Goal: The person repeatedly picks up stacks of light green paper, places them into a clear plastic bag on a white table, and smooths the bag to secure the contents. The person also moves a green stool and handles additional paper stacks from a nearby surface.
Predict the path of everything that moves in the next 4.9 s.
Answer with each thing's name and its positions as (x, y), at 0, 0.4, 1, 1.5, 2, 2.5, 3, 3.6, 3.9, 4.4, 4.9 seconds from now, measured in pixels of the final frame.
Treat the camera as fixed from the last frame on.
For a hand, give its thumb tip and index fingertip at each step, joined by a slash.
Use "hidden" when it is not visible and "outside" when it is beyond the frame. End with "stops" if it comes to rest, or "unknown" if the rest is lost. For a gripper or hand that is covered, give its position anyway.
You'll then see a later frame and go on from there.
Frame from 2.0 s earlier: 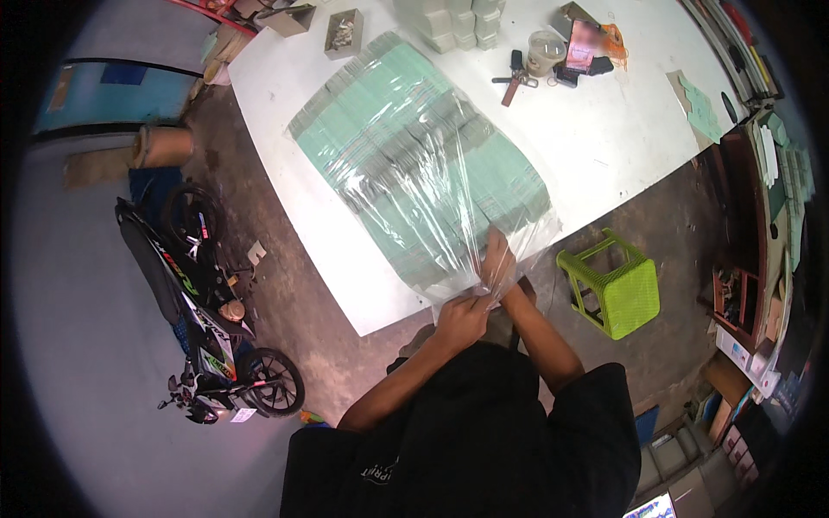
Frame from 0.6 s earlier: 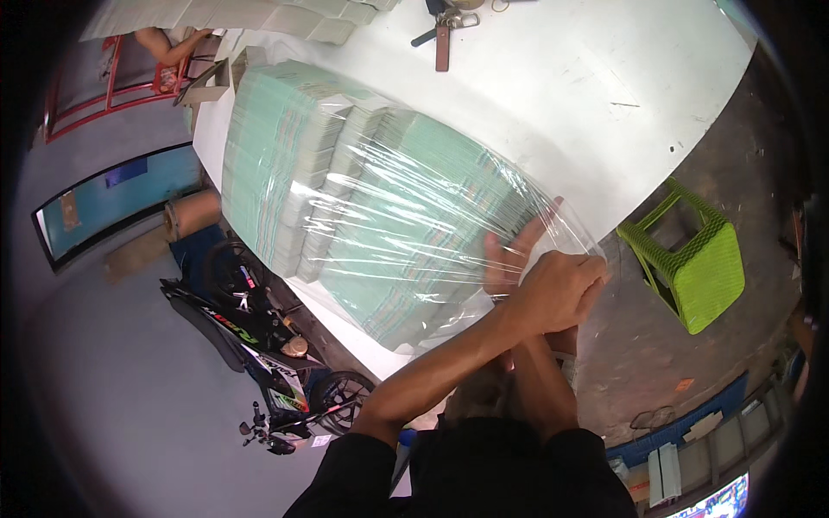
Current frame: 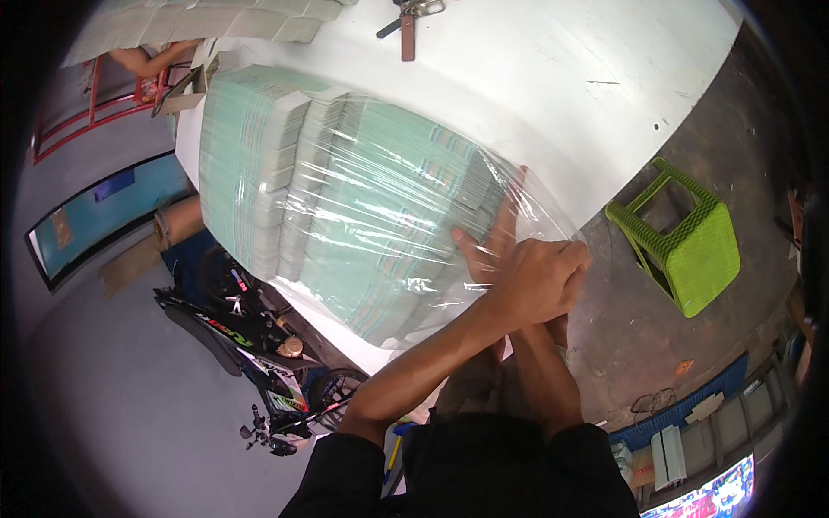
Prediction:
clear plastic bag of green paper stacks: (363, 207) (348, 224) (317, 255) (310, 279) (349, 277) (341, 266) (330, 239) (285, 262) (329, 232) (334, 249) (352, 214)
left hand: (578, 267)/(577, 265) (482, 342)/(471, 310) (485, 379)/(475, 376) (494, 389)/(473, 390) (490, 372)/(472, 376) (485, 377)/(470, 374) (488, 374)/(471, 379) (507, 386)/(479, 376) (440, 324)/(423, 324) (444, 355)/(439, 349) (540, 322)/(522, 309)
right hand: (451, 230)/(511, 179) (490, 259)/(533, 228) (477, 233)/(512, 195) (442, 270)/(488, 269) (428, 250)/(478, 222) (461, 247)/(513, 209) (474, 209)/(517, 167) (531, 201)/(560, 155) (564, 166)/(578, 173) (580, 233)/(590, 230) (659, 270)/(661, 260)

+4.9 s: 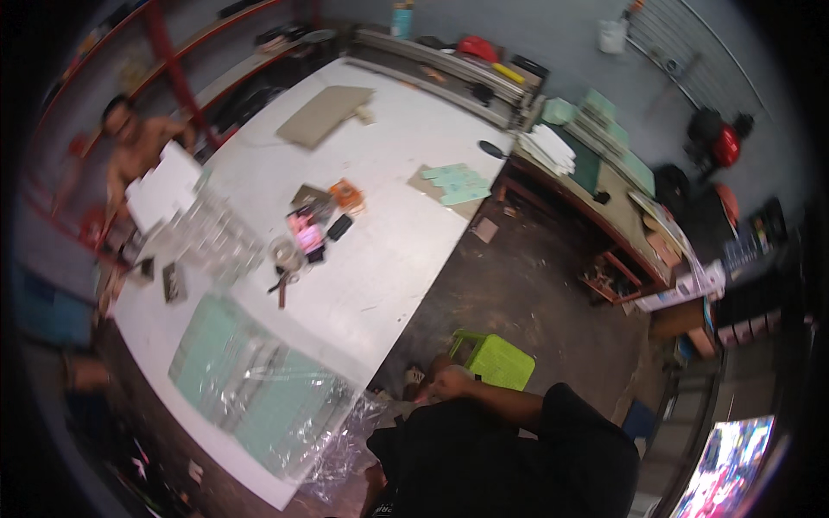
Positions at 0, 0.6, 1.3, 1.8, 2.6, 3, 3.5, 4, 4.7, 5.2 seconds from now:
small bundle of green paper blanks: (597, 104) (597, 104) (597, 104) (597, 104) (604, 114) (613, 121) (624, 151) (637, 131) stops
small bundle of green paper blanks: hidden (591, 104) (591, 104) (591, 104) (588, 105) (583, 108) (582, 108) (641, 150) stops
left hand: (388, 460)/(373, 456) (409, 352)/(397, 348) (530, 154)/(528, 159) (576, 101)/(564, 100) (591, 113)/(576, 96) (586, 115)/(574, 102) (585, 112)/(575, 100) (641, 159)/(643, 146) (609, 137)/(605, 127) (607, 141)/(604, 132)
right hand: (430, 390)/(435, 387) (505, 316)/(510, 320) (585, 241)/(581, 249) (607, 129)/(612, 137) (592, 116)/(608, 122) (605, 127)/(618, 135) (619, 152)/(629, 162) (645, 152)/(646, 161) (630, 163)/(642, 172) (608, 153)/(615, 147)

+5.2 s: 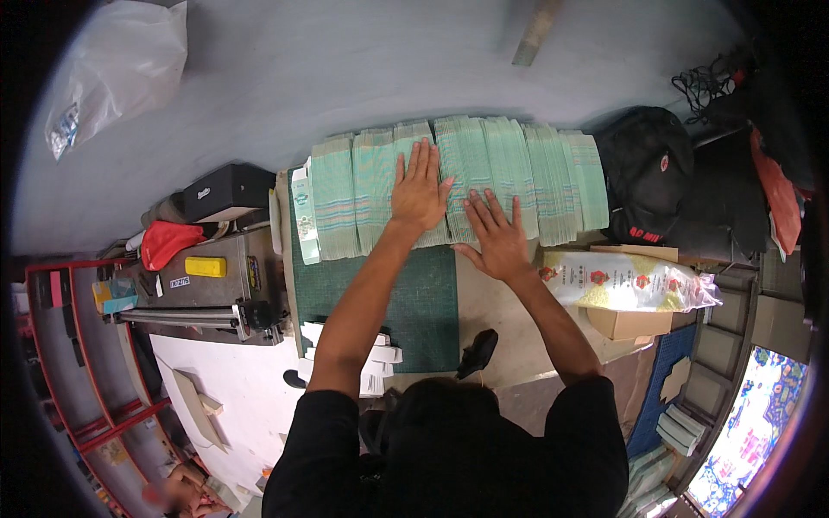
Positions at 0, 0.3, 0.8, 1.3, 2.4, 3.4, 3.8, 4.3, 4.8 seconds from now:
wide stack of green paper blanks: (425, 185) (425, 185) (425, 185) (425, 185) (425, 185) (419, 187) (412, 204) (350, 346) (324, 475)
left hand: (448, 178)/(431, 146) (434, 179)/(423, 147) (386, 187)/(362, 157) (402, 208)/(365, 173) (470, 208)/(454, 169) (353, 193)/(343, 193) (335, 233)/(335, 228) (318, 399)/(307, 384) (338, 502)/(334, 495)
right hand: (458, 243)/(470, 199) (466, 244)/(481, 199) (467, 242)/(483, 197) (466, 240)/(483, 194) (485, 204)/(512, 175) (481, 179)/(486, 172) (496, 203)/(501, 183) (440, 321)/(433, 266) (327, 464)/(305, 428)

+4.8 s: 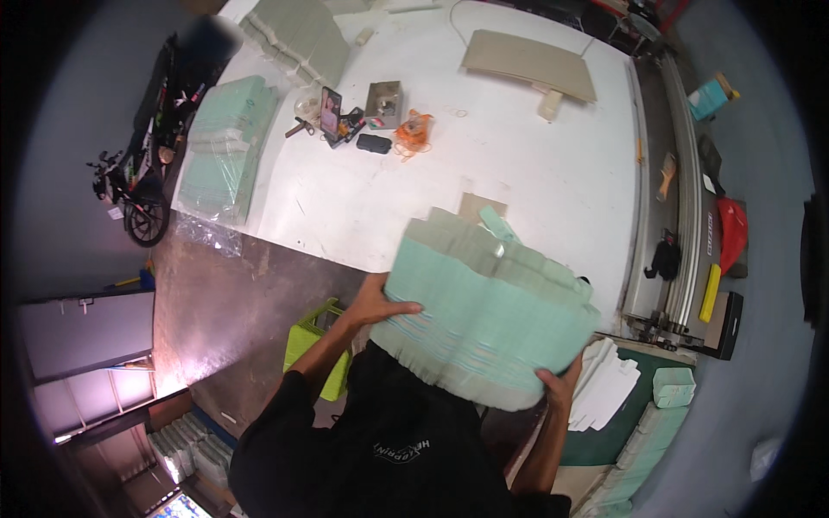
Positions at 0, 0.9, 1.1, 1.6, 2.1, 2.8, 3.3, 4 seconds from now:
wide stack of green paper blanks: (482, 311) (371, 232) (366, 225) (383, 228) stops
stack of green paper blanks: hidden hidden hidden (331, 226) (340, 223) (301, 206) (293, 203) (265, 208)
left hand: (418, 306)/(414, 282) (326, 234)/(311, 215) (344, 239)/(305, 201) (326, 238)/(316, 212) (321, 231)/(317, 212) (299, 238)/(286, 185) (288, 228)/(281, 176) (250, 213)/(272, 207)
right hand: (536, 368)/(566, 331) (409, 255)/(452, 233) (417, 252)/(452, 238) (338, 243)/(362, 241) (348, 237)/(369, 250) (303, 246)/(313, 233) (300, 230)/(312, 227) (257, 214)/(300, 198)

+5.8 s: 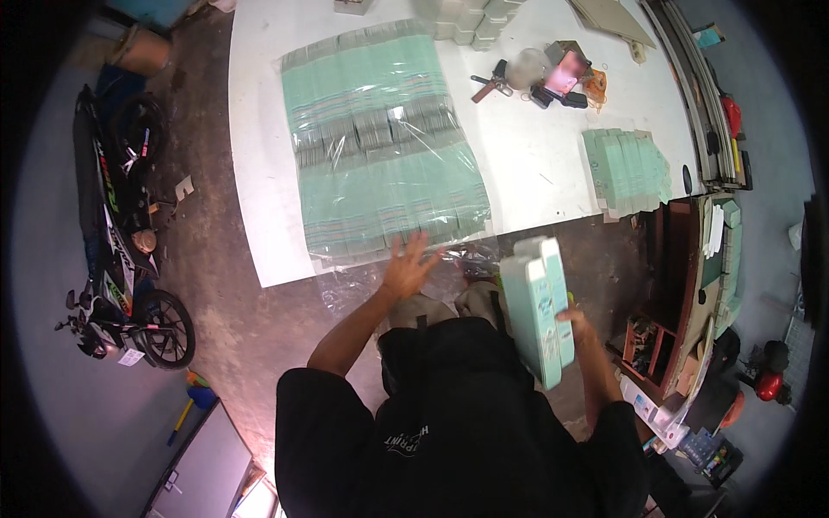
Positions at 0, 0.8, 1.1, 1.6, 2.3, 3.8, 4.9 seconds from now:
clear plastic bag of green paper stacks: (382, 149) (385, 150) (394, 157) (389, 144) (391, 152) (402, 146) (375, 158)
stack of green paper blanks: (538, 311) (489, 380) (487, 402) (431, 307) (405, 249) (443, 180) (443, 174)
left hand: (427, 275)/(439, 244) (383, 251)/(401, 235) (397, 262)/(406, 248) (399, 248)/(389, 240) (402, 297)/(415, 288) (403, 294)/(406, 284) (361, 244)/(343, 235)
right hand: (558, 319)/(539, 295) (509, 398)/(490, 357) (501, 421)/(487, 375) (431, 333)/(445, 268) (393, 276)/(434, 232) (378, 197)/(444, 163) (593, 182)/(629, 164)

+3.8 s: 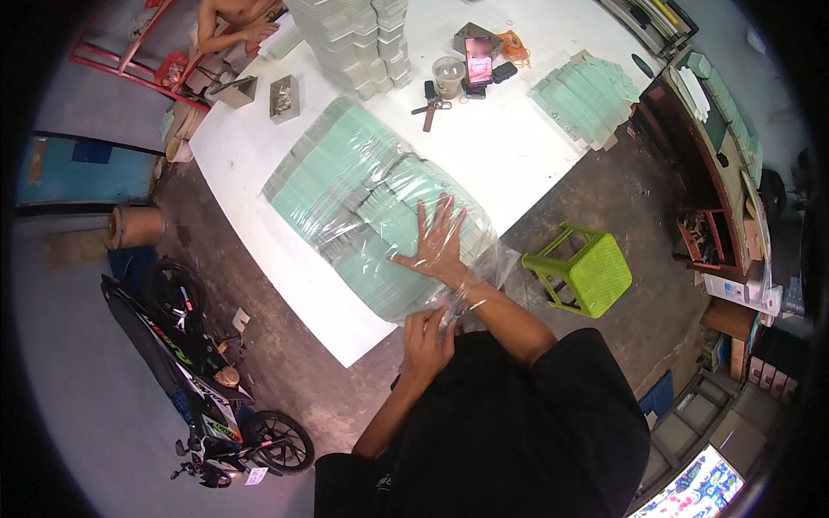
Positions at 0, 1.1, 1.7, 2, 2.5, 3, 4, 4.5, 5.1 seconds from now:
stack of green paper blanks: hidden (568, 111) (564, 110) (560, 111) (522, 169) (500, 172) (506, 158) (541, 188) (466, 331)
left hand: (448, 321)/(446, 312) (404, 297)/(386, 297) (479, 320)/(469, 328) (523, 335)/(517, 336) (506, 172)/(500, 177) (492, 180)/(469, 188) (549, 214)/(531, 201) (446, 324)/(410, 339) (417, 337)/(409, 322)
right hand: (392, 257)/(426, 201) (560, 129)/(579, 91) (565, 133)/(572, 88) (562, 124)/(571, 88) (545, 159)/(528, 170) (525, 154)/(522, 148) (496, 179)/(509, 127) (537, 186)/(530, 150) (458, 344)/(456, 283)

